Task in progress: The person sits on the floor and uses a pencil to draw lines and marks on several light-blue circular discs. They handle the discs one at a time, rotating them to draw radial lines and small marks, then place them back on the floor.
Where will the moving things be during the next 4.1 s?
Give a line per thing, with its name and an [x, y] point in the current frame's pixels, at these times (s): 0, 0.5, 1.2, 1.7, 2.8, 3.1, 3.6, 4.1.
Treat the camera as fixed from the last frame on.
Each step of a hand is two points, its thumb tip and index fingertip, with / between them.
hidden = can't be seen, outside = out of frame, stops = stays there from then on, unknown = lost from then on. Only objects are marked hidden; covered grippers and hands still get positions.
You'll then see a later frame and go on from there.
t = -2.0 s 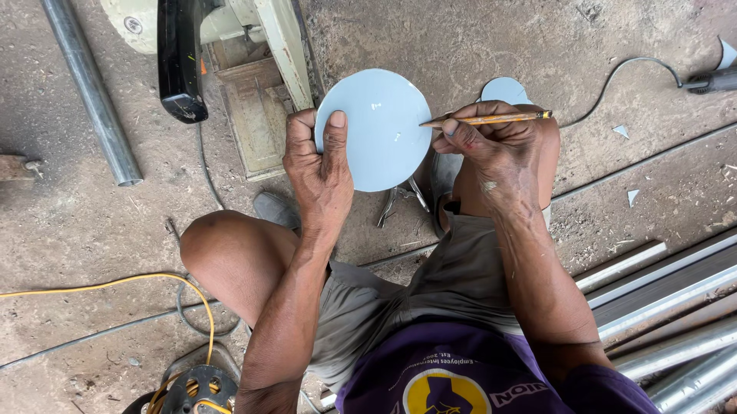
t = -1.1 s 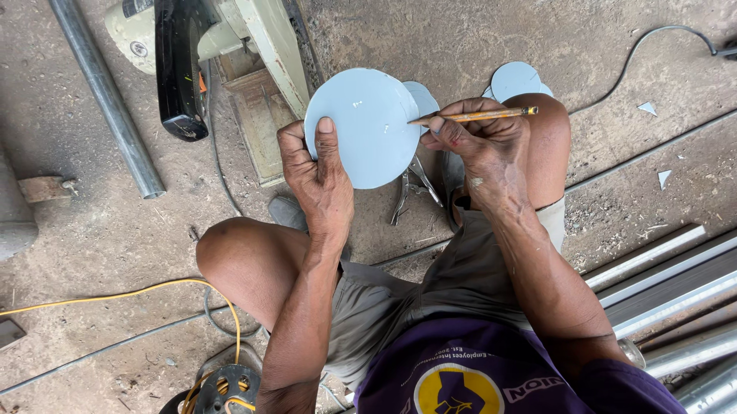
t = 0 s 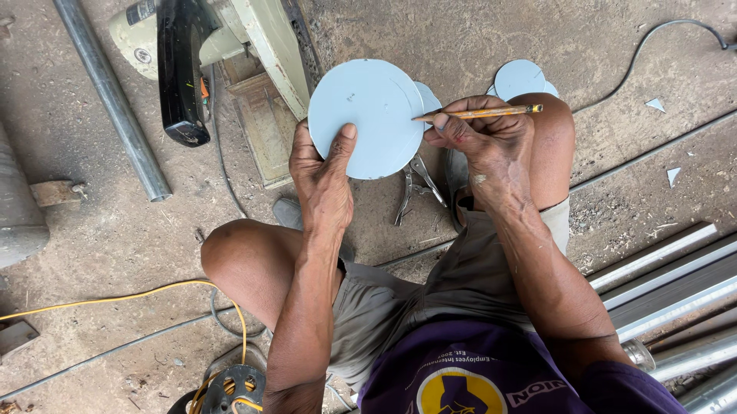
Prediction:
yellow wooden pencil: [477, 113] [479, 117] [473, 124] [472, 128] [467, 124] [466, 129] [463, 125] [468, 118]
left hand: [346, 131]/[334, 118] [353, 133]/[342, 118] [353, 137]/[340, 127] [358, 139]/[341, 131] [357, 144]/[341, 138] [356, 142]/[340, 138] [357, 141]/[339, 133] [366, 148]/[353, 132]

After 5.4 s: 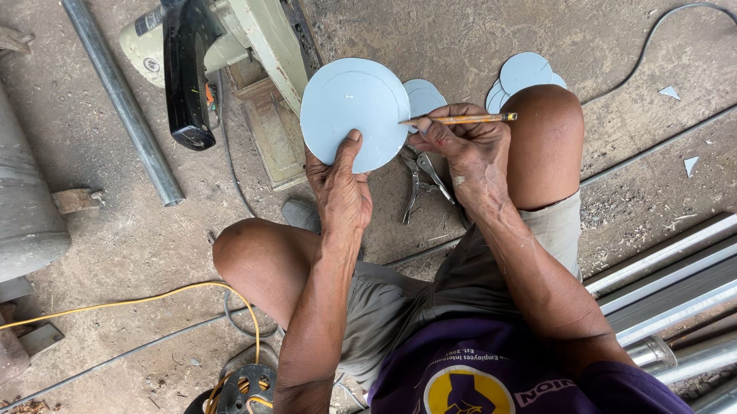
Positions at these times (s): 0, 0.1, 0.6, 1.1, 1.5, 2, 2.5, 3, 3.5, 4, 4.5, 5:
right hand: [426, 120]/[426, 119] [424, 125]/[423, 124] [433, 111]/[436, 107] [427, 122]/[428, 119] [424, 123]/[426, 120] [428, 113]/[430, 110] [427, 124]/[429, 121] [426, 126]/[428, 121] [432, 114]/[433, 112] [426, 124]/[427, 122] [425, 122]/[427, 119] [421, 129]/[421, 126]

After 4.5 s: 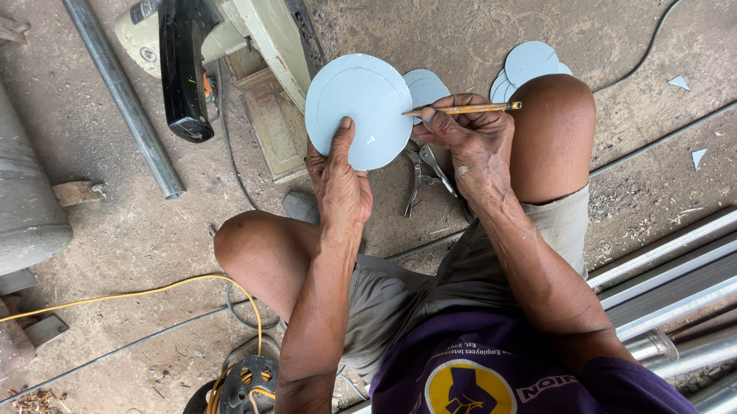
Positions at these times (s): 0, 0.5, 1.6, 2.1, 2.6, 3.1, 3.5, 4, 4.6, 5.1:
light-blue disc: [359, 112] [354, 108] [366, 113] [364, 109] [362, 109] [373, 124] [367, 121] [365, 120] [369, 122] [364, 118]

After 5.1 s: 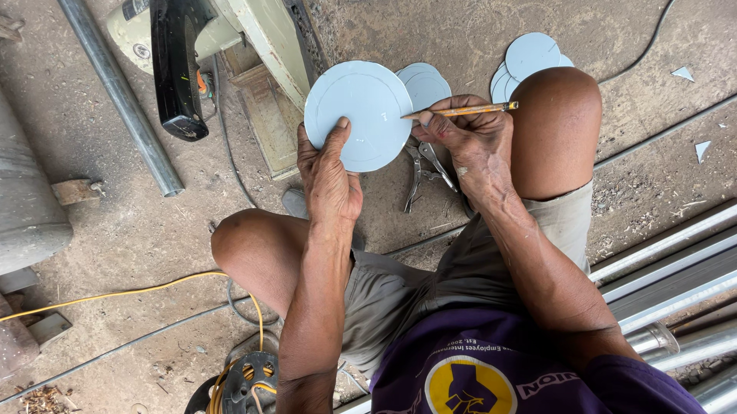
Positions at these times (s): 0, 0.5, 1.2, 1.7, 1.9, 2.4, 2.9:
light-blue disc: [358, 116] [365, 125] [360, 122] [360, 124] [367, 133] [361, 130] [356, 126]
left hand: [345, 125]/[329, 108] [354, 130]/[338, 110] [348, 133]/[330, 113] [347, 133]/[331, 114] [355, 136]/[346, 121] [349, 133]/[339, 119] [342, 129]/[331, 116]

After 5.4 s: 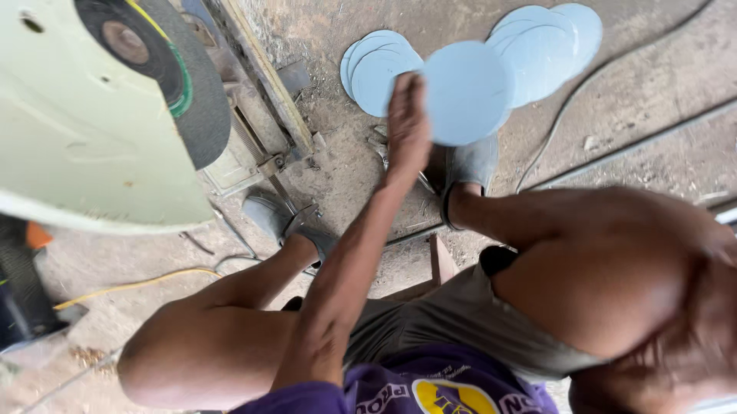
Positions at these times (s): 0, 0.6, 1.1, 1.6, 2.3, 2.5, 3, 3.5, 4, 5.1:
yellow wooden pencil: hidden outside outside outside [364, 411] [361, 408] [357, 412] [365, 404] [371, 403] [366, 392]
light-blue disc: [463, 93] outside [241, 393] [256, 384] [248, 378] [249, 382] [246, 383] [257, 360] [261, 354] [256, 349]
left hand: [421, 76]/[433, 77] outside outside outside/[209, 393] [197, 394]/[213, 376] [200, 395]/[215, 377] [199, 395]/[216, 370] [226, 368]/[222, 352] [245, 364]/[226, 355] [246, 356]/[228, 347]

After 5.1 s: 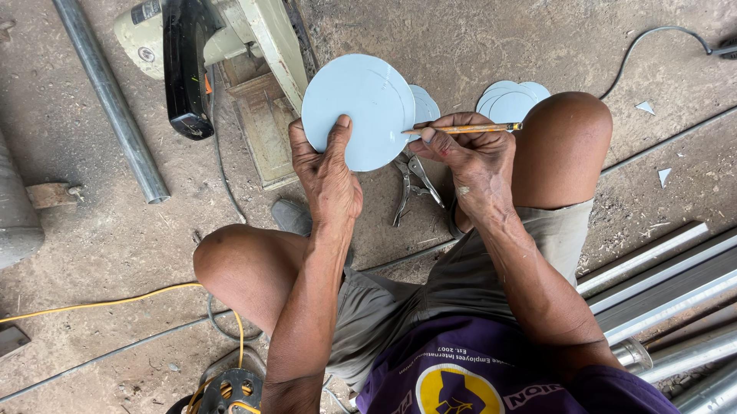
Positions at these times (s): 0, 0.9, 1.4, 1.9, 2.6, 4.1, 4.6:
yellow wooden pencil: [462, 129] [471, 116] [472, 117] [472, 109] [469, 134] stops
light-blue disc: [358, 113] [366, 121] stops
left hand: [345, 124]/[328, 121] [356, 128]/[339, 115] [357, 131]/[338, 117] [359, 136]/[342, 122] [357, 135]/[337, 120] stops
right hand: [429, 130]/[429, 127] [438, 117]/[439, 114] [438, 118]/[439, 116] [440, 112]/[442, 108] [437, 134]/[438, 132] stops

